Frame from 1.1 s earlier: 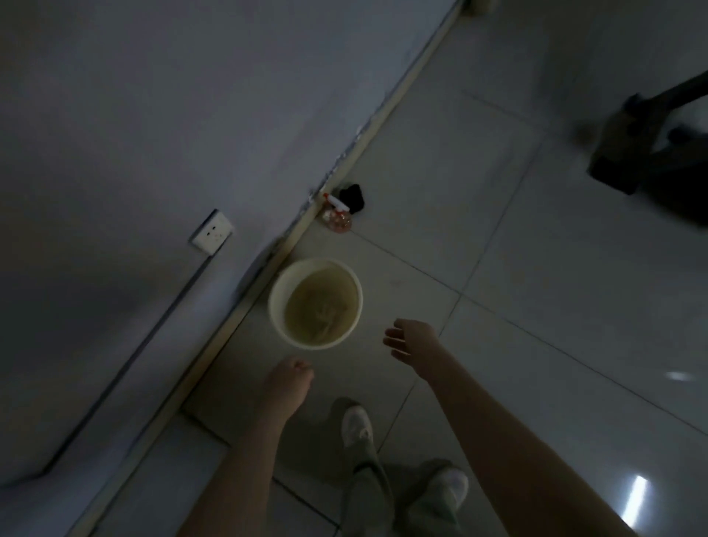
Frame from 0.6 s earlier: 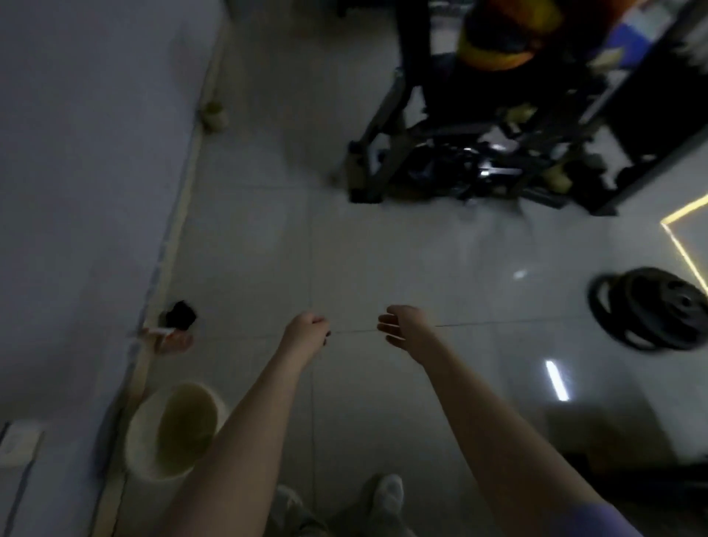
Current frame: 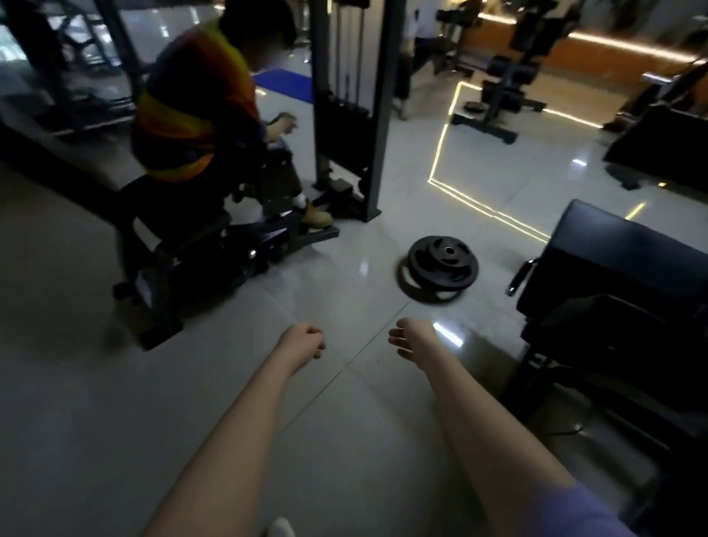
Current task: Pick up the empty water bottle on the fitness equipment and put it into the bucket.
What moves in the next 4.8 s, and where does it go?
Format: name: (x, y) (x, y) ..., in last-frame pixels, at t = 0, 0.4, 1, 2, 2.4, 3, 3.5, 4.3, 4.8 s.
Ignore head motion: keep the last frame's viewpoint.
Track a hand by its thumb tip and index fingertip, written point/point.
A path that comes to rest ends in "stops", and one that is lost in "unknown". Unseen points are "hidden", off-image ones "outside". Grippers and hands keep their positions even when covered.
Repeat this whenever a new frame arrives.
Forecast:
clear bottle with green cap: hidden hidden outside outside outside outside outside (442, 1) (392, 122)
clear bottle with white cap and red-white label: hidden hidden outside outside outside outside outside (468, 0) (411, 133)
left hand: (317, 339)/(323, 339) (372, 201)/(377, 204) (427, 68)/(430, 70) outside outside outside outside (451, 11)/(434, 27) (400, 131)/(394, 143)
right hand: (400, 325)/(395, 328) (430, 216)/(427, 212) (468, 80)/(464, 79) outside outside outside outside (452, 26)/(455, 29) (402, 149)/(400, 153)

